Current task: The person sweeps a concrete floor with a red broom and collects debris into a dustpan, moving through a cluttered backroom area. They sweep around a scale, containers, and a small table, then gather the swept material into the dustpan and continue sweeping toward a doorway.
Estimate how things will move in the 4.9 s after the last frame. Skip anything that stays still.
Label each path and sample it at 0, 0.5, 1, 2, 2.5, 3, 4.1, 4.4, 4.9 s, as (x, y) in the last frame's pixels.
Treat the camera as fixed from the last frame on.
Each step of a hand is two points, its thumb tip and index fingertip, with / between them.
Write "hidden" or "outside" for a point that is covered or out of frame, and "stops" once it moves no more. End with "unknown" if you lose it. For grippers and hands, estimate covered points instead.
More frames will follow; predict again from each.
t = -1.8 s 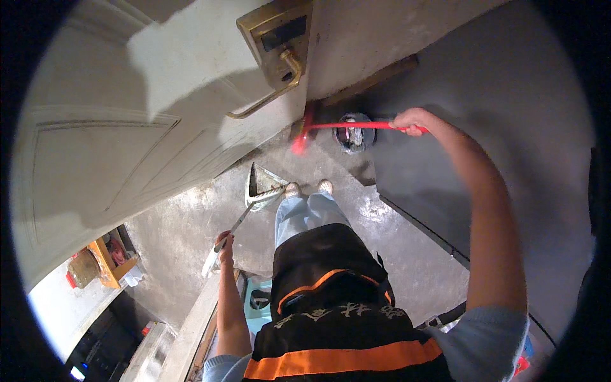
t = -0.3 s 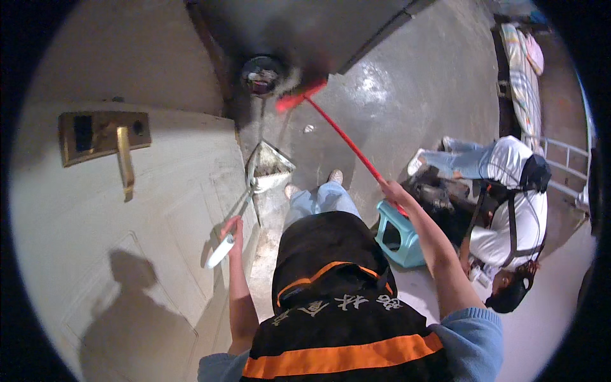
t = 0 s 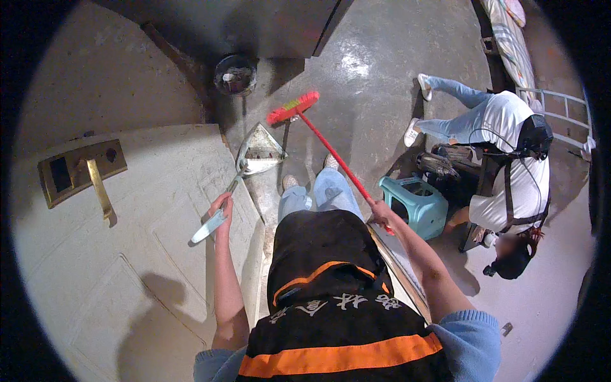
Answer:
red broom: (328, 146) (301, 175) (314, 171) (361, 162) (440, 107) (421, 30) outside outside outside
long-handled pale dustpan: (259, 152) (264, 151) (263, 157) (297, 135) (392, 68) (400, 29) (384, 2) outside outside
left hand: (229, 198)/(228, 194) (234, 169)/(235, 166) (228, 182)/(228, 179) (236, 176)/(236, 173) (326, 86)/(322, 88) (355, 42)/(354, 45) (397, 21)/(391, 28) (395, 8)/(389, 14) outside
right hand: (367, 198)/(372, 210) (327, 225)/(329, 240) (320, 215)/(315, 230) (377, 219)/(373, 233) (439, 160)/(442, 164) (450, 76)/(451, 83) (485, 2)/(484, 4) outside outside

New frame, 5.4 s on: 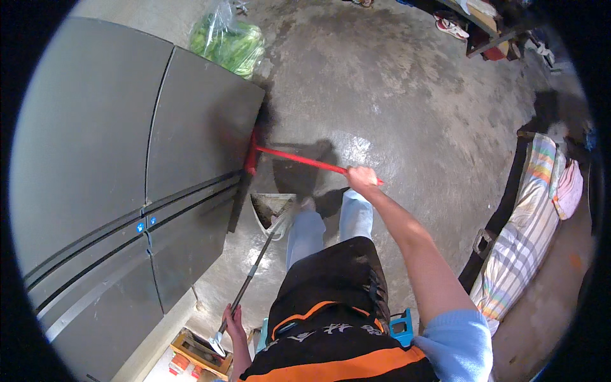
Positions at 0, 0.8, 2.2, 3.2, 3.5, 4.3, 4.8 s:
red broom: (300, 159) (384, 132) (325, 4) (436, 59) (447, 163) (430, 225) (478, 149)
long-handled pale dustpan: (273, 213) (310, 165) (321, 74) (335, 83) (342, 74) (368, 84) (417, 95)
left hand: (227, 309)/(229, 305) (236, 261)/(239, 257) (282, 136)/(285, 139) (265, 107)/(265, 113) (257, 80)/(260, 86) (282, 42)/(280, 48) (358, 27)/(354, 32)
right hand: (349, 175)/(353, 174) (439, 198)/(439, 196) (352, 28)/(353, 34) (456, 109)/(455, 116) (459, 230)/(456, 235) (412, 297)/(408, 298) (456, 207)/(451, 209)

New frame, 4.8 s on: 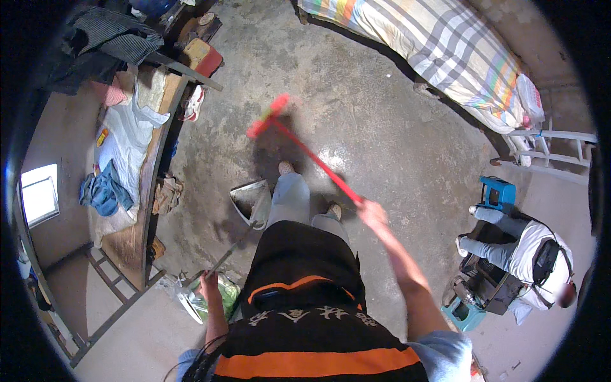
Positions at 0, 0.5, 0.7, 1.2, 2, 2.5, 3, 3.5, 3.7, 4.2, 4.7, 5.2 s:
red broom: (305, 150) (338, 165) (387, 188) (288, 24) (349, 64) (338, 105) (381, 72) (397, 171) (420, 180) (399, 202) (377, 176) (360, 262)
long-handled pale dustpan: (252, 202) (246, 154) (241, 133) (238, 90) (241, 90) (247, 94) (257, 103) (292, 93) (316, 92) (345, 101) (315, 131) (301, 171)
left hand: (203, 274)/(205, 271) (185, 215)/(190, 214) (187, 190)/(192, 189) (198, 146)/(202, 147) (203, 138)/(207, 142) (198, 129)/(201, 133) (192, 126)/(195, 130) (214, 109)/(215, 111) (230, 97)/(233, 100) (253, 87)/(256, 90) (230, 108)/(232, 110) (208, 167)/(210, 163)
right hand: (359, 205)/(362, 205) (388, 229)/(391, 232) (426, 255)/(430, 257) (331, 54)/(337, 59) (405, 89)/(410, 98) (372, 166)/(376, 171) (391, 132)/(392, 136) (406, 245)/(404, 247) (420, 253)/(417, 256) (372, 259)/(368, 264) (348, 243)/(344, 244) (345, 321)/(343, 321)

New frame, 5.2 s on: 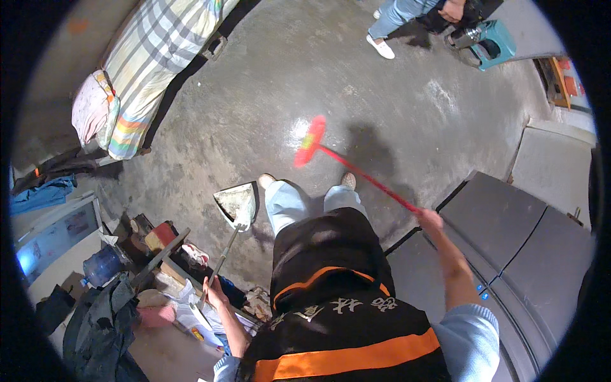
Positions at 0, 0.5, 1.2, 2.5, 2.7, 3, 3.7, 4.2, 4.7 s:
red broom: (354, 169) (346, 114) (266, 13) (295, 10) (263, 8) (316, 33) (382, 45) (390, 5) (406, 32)
long-handled pale dustpan: (238, 205) (274, 183) (257, 78) (264, 62) (266, 64) (267, 66) (276, 63) (299, 31) (301, 31)
left hand: (204, 280)/(205, 277) (212, 260)/(214, 257) (214, 147)/(216, 150) (218, 111)/(220, 112) (215, 112)/(217, 115) (214, 113)/(216, 116) (209, 97)/(210, 99) (222, 52)/(223, 56) (232, 44)/(233, 49)
right hand: (414, 213)/(417, 212) (401, 169)/(401, 168) (287, 33)/(290, 37) (328, 33)/(329, 37) (291, 25)/(292, 28) (367, 59)/(370, 64) (407, 79)/(408, 90) (406, 35)/(406, 45) (416, 66)/(414, 77)

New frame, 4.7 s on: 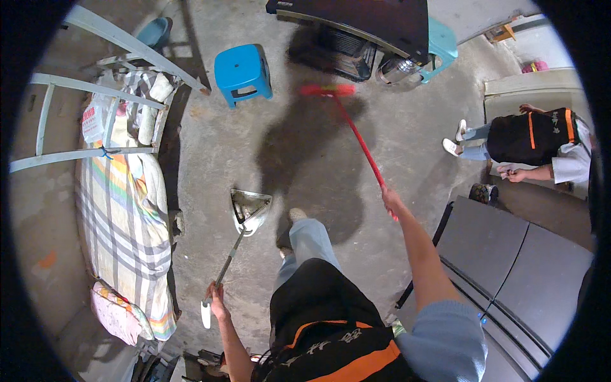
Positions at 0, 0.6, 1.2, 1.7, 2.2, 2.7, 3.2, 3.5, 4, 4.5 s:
red broom: (356, 133) (373, 164) (399, 133) (404, 192) (352, 204) (384, 214) (346, 277) (305, 227) (367, 290) (374, 273)
long-handled pale dustpan: (249, 210) (250, 211) (252, 212) (251, 211) (253, 220) (252, 228) (260, 230) (256, 246) (261, 268) (321, 257)
left hand: (210, 288)/(212, 283) (204, 281)/(207, 278) (202, 280)/(206, 276) (203, 279)/(208, 276) (202, 271)/(209, 269) (205, 265)/(209, 263) (195, 276)/(198, 270) (180, 315)/(181, 307) (187, 326)/(191, 320) (232, 297)/(232, 287)
right hand: (382, 186)/(382, 199) (383, 218)/(382, 230) (393, 167)/(387, 179) (432, 246)/(431, 257) (364, 262)/(362, 271) (378, 274)/(375, 281) (342, 334)/(339, 339) (314, 278)/(314, 281) (385, 339)/(386, 337) (351, 320)/(344, 323)

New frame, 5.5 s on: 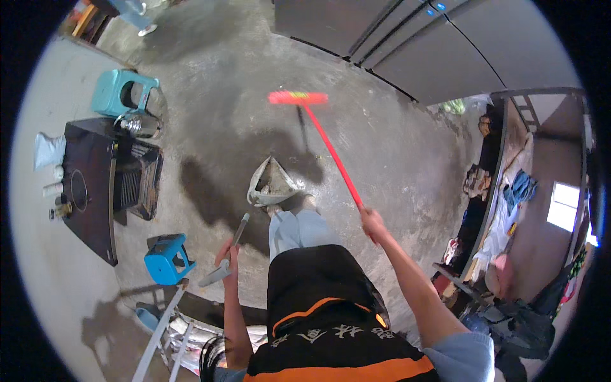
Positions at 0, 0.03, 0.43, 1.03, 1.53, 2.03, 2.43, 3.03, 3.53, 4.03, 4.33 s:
red broom: (327, 143) (321, 136) (316, 146) (381, 165) (349, 210) (302, 182) (319, 185) (305, 178) (315, 137) (257, 113) (241, 110)
long-handled pale dustpan: (270, 184) (269, 184) (268, 184) (295, 155) (291, 141) (288, 128) (284, 127) (256, 117) (243, 117) (221, 121) (201, 128)
left hand: (234, 248)/(233, 242) (234, 249)/(232, 243) (226, 252)/(224, 246) (235, 181)/(235, 176) (273, 144)/(273, 142) (294, 147)/(289, 147) (293, 149)/(286, 148) (234, 138)/(232, 135) (204, 137)/(204, 137) (184, 145)/(187, 145) (176, 155)/(175, 154)
right hand: (362, 207)/(364, 220) (353, 195)/(354, 209) (351, 207)/(353, 211) (374, 218)/(366, 231) (342, 277)/(334, 290) (283, 222)/(274, 233) (303, 232)/(293, 243) (285, 212)/(279, 223) (301, 191)/(298, 205) (303, 168)/(303, 187) (264, 154)/(268, 167)

